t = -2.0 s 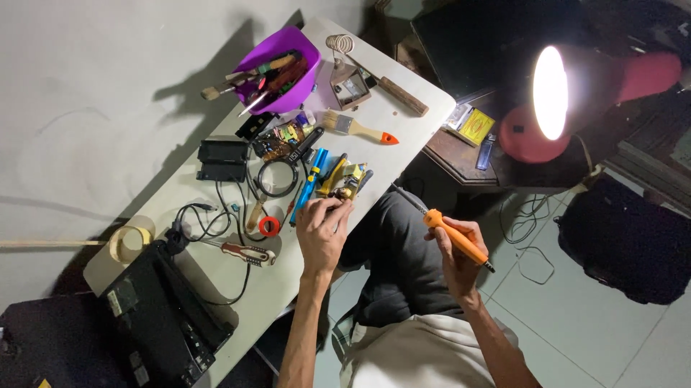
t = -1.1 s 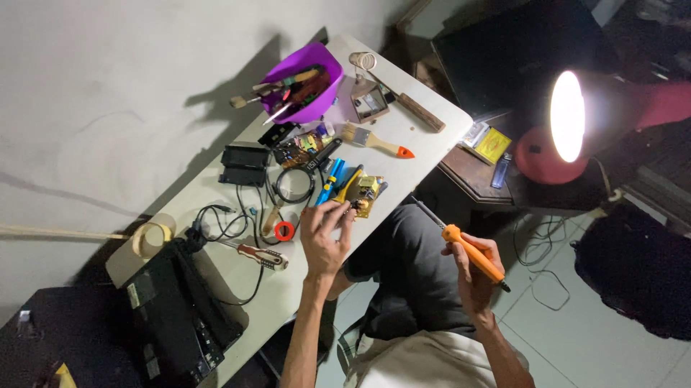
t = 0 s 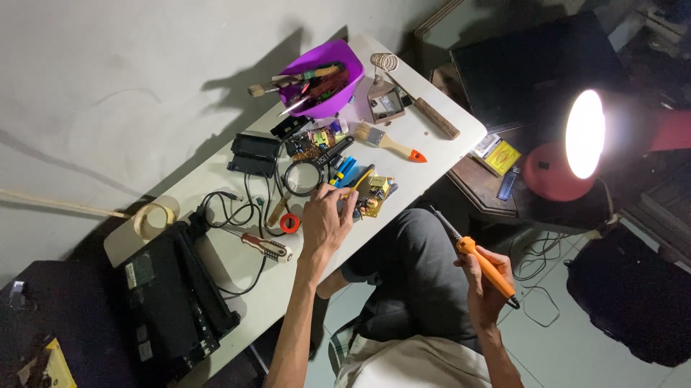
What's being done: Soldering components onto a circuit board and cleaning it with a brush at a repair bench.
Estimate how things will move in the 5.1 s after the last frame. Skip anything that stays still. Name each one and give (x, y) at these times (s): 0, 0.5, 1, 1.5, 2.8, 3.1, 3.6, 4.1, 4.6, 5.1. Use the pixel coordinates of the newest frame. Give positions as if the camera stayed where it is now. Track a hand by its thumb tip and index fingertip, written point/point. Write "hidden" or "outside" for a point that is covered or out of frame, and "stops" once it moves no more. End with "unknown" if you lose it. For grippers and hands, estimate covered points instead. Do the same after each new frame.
orange soldering iron: (478, 259) (484, 259) (485, 259) (483, 260) (514, 262) (513, 259) (494, 213) (474, 95) (455, 71) (442, 49)
left hand: (356, 196)/(348, 195) (340, 188)/(343, 177) (343, 179)/(340, 178) (342, 171)/(339, 152) (396, 156)/(407, 143) (376, 133)/(376, 136) (502, 310)/(508, 285) (484, 186)/(508, 191) (498, 283)/(521, 297) (423, 284)/(439, 290)
right hand: (467, 261)/(478, 251) (472, 261)/(483, 251) (472, 260)/(482, 252) (469, 263)/(479, 253) (492, 265)/(504, 255) (491, 263)/(502, 254) (469, 214)/(483, 203) (457, 89)/(468, 84) (451, 71)/(460, 65) (441, 46)/(448, 57)

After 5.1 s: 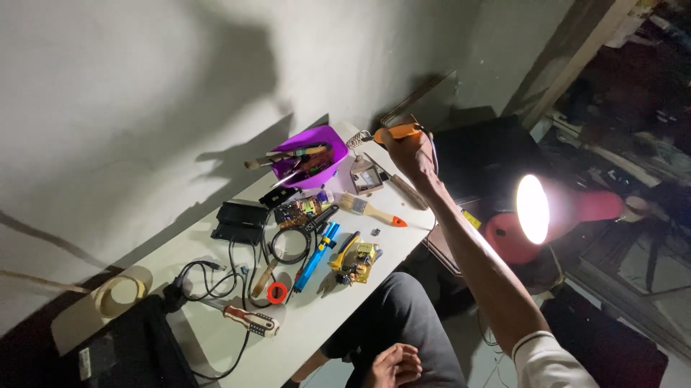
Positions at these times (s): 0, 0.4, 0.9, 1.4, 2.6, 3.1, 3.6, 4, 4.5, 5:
orange soldering iron: (393, 134) (382, 137) (377, 142) stops
small dark electronic component: (375, 232) (375, 232) (375, 232) (375, 232) (375, 232) (375, 232) (376, 216) (377, 205) (387, 199) (378, 203)
left hand: (398, 346)/(414, 350) (381, 354)/(397, 355) (422, 328)/(425, 315) (491, 330)/(475, 296) outside/(525, 382) unknown
right hand: (388, 132)/(394, 140) (373, 143)/(373, 137) (371, 214)/(377, 193) (383, 237)/(389, 221) (399, 267)/(405, 265) (380, 235)/(383, 231) (364, 226)/(366, 225) (376, 216)/(370, 206) (388, 203)/(381, 197) (380, 208)/(375, 206)

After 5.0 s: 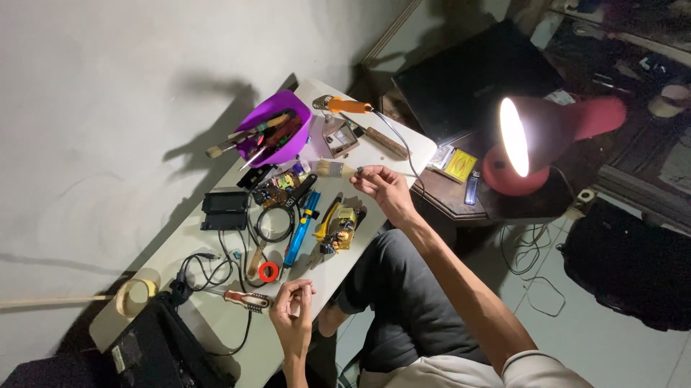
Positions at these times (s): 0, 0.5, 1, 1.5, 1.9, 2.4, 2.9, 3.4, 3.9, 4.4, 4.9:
brown circuit board with black cable: (276, 190) (276, 190) (276, 190) (276, 190) (276, 190) (292, 185) (289, 181) (287, 176) (323, 174) (328, 172) (321, 178)
small dark electronic component: (358, 171) (357, 172) (341, 136) hidden hidden hidden hidden hidden hidden hidden hidden
left hand: (309, 291)/(312, 284) (309, 292)/(314, 286) (309, 290)/(312, 290) (309, 292)/(310, 287) (307, 288)/(318, 291) (287, 189)/(284, 181) (293, 183)/(290, 172) (294, 181)/(290, 167) (325, 182)/(325, 168) (308, 186)/(292, 170) (298, 195)/(292, 188)
right hand: (369, 172)/(364, 171) (363, 173)/(360, 172) (350, 137)/(345, 134) (386, 217)/(384, 211) (385, 248)/(388, 248) (394, 241)/(396, 242) (395, 238)/(398, 238) (356, 185)/(355, 177) (342, 183)/(341, 175) (347, 178)/(344, 179) (344, 178)/(337, 177)

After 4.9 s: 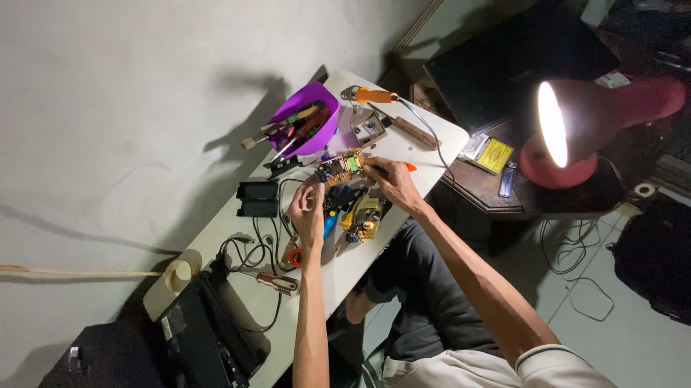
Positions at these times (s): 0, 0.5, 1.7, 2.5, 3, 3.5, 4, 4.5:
brown circuit board with black cable: (340, 168) (345, 169) (332, 179) stops
left hand: (321, 185)/(316, 178) (341, 191)/(331, 188) (318, 194)/(318, 197) (316, 193)/(313, 199) (316, 192)/(315, 198) (318, 192)/(317, 195) (316, 194)/(318, 191) (308, 190)/(312, 191)

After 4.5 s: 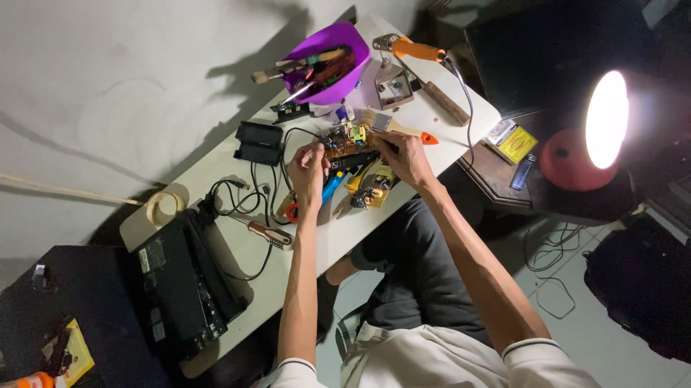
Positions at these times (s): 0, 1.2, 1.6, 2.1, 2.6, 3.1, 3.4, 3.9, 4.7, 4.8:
left hand: (320, 145)/(323, 146) (365, 207)/(354, 194) (372, 196)/(362, 180) (389, 197)/(383, 184) (349, 181)/(343, 170) (327, 143)/(319, 132) (326, 145)/(319, 134) stops

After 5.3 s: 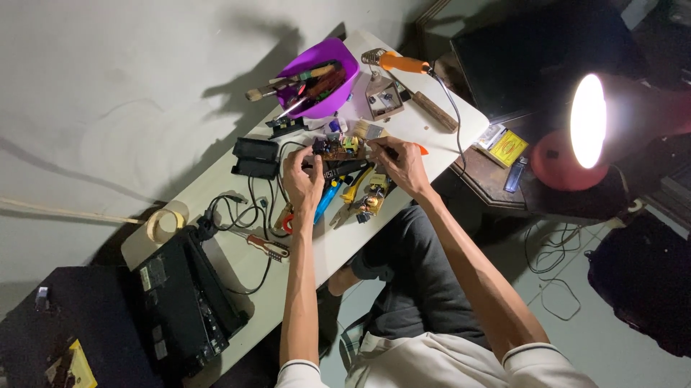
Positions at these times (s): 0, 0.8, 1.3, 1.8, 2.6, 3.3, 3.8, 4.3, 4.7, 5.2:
yellow circuit board: (373, 198) (373, 198) (373, 198) (373, 198) (373, 190) (359, 185) (351, 174) stops
left hand: (318, 158)/(314, 148) (321, 154)/(316, 153) (320, 154)/(315, 155) (321, 159)/(319, 153) (381, 201)/(365, 189) (359, 195)/(351, 177) (356, 184)/(342, 171) (357, 180)/(347, 169) (356, 185)/(340, 169) (355, 184)/(339, 157)
right hand: (372, 148)/(367, 145) (372, 147)/(367, 145) (370, 146)/(366, 145) (371, 147)/(366, 146) (372, 145)/(368, 144) (374, 145)/(369, 143) (376, 142)/(369, 149) (368, 163)/(363, 148) (367, 176)/(363, 147) (363, 176)/(364, 147)

